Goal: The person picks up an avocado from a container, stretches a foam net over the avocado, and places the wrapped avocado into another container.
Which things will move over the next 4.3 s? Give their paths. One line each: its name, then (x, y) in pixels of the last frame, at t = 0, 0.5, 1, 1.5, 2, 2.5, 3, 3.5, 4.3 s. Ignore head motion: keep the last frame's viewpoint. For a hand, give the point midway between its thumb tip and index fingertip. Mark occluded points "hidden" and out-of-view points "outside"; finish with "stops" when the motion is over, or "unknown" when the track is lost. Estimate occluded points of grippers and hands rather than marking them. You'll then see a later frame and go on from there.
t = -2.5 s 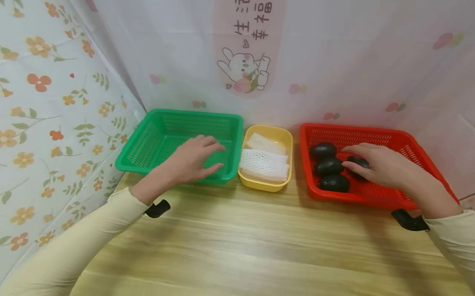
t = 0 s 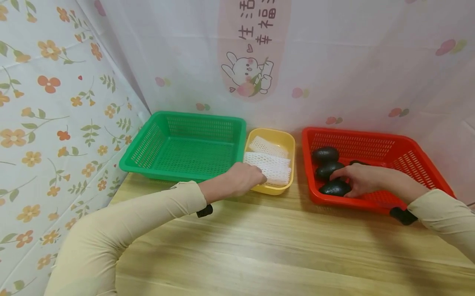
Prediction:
dark avocado: (335, 188) (338, 189) (340, 183) (341, 173) (334, 168) (329, 169) (323, 172) (315, 175) (293, 187)
right hand: (341, 192) (342, 192) (345, 184) (345, 176) (342, 169) (335, 170) (327, 175) (318, 176) (299, 190)

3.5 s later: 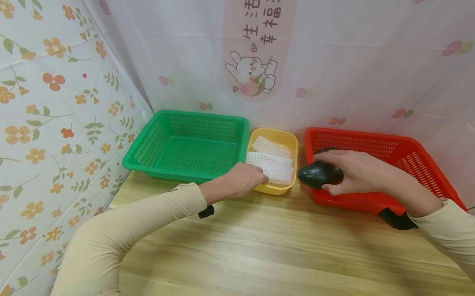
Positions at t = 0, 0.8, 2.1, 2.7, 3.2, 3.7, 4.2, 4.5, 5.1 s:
dark avocado: (318, 175) (296, 187) (274, 215) stops
left hand: (261, 184) (262, 184) (262, 186) (261, 185) (274, 171) (272, 169) (269, 161) (270, 158) (265, 167)
right hand: (321, 177) (302, 190) (280, 216) stops

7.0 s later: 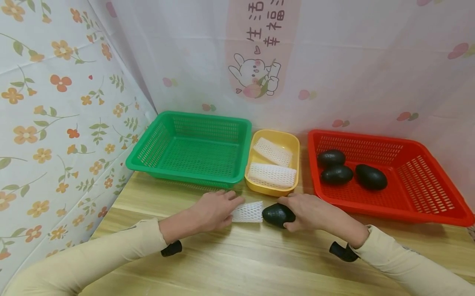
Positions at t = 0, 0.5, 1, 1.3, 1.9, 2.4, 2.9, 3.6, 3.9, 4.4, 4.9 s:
white foam net sleeve: (246, 212) (252, 217) (250, 215) (250, 216) (249, 219) (249, 221) (252, 220) (251, 218) (253, 219) stops
left hand: (240, 210) (258, 214) (253, 218) (251, 216) (254, 213) (257, 214) (258, 212) (258, 212) (259, 213) (260, 212) (264, 211)

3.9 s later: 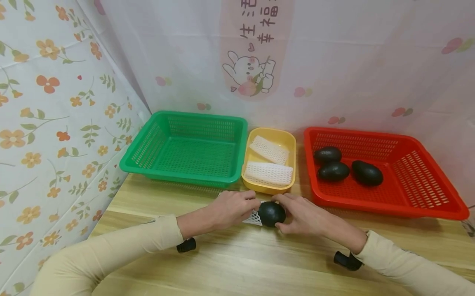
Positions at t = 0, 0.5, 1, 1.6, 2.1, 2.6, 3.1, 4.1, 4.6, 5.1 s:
dark avocado: (272, 214) (271, 213) (270, 213) (269, 212) (268, 212) (267, 213) (265, 214) (263, 212) (260, 213) (259, 213)
right hand: (277, 217) (276, 217) (274, 216) (272, 216) (272, 217) (271, 218) (268, 219) stops

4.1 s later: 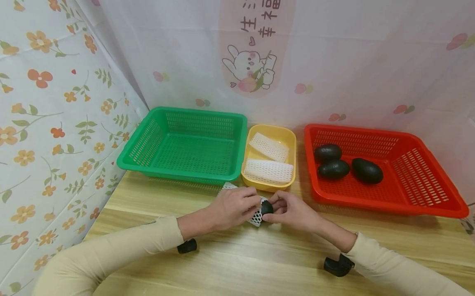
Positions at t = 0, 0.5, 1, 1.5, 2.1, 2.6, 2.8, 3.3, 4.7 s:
dark avocado: (263, 210) (260, 211) (259, 211) (257, 211) (254, 212) (253, 213) (253, 214) (253, 212) (252, 207)
right hand: (269, 213) (269, 213) (267, 213) (268, 211) (266, 211) (265, 210) (267, 210) (275, 212) (279, 212)

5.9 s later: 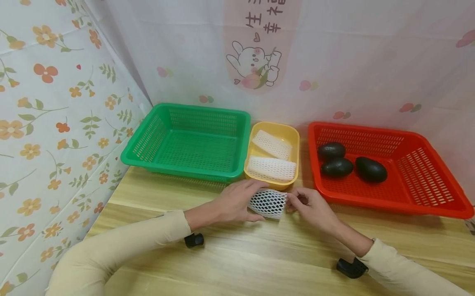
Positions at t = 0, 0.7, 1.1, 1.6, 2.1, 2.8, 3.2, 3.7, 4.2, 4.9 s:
dark avocado: (264, 203) (270, 205) (269, 207) (263, 208) (258, 204) (254, 189) (241, 171) (224, 157) (218, 155) (221, 159)
white foam net sleeve: (267, 203) (273, 205) (272, 207) (266, 208) (261, 204) (257, 189) (243, 172) (226, 157) (220, 155) (223, 160)
left hand: (269, 204) (278, 207) (277, 207) (270, 207) (266, 205) (258, 189) (246, 171) (229, 156) (222, 155) (227, 160)
right hand: (289, 202) (294, 205) (292, 211) (293, 211) (298, 208) (311, 197) (319, 189) (330, 181) (339, 177) (340, 175)

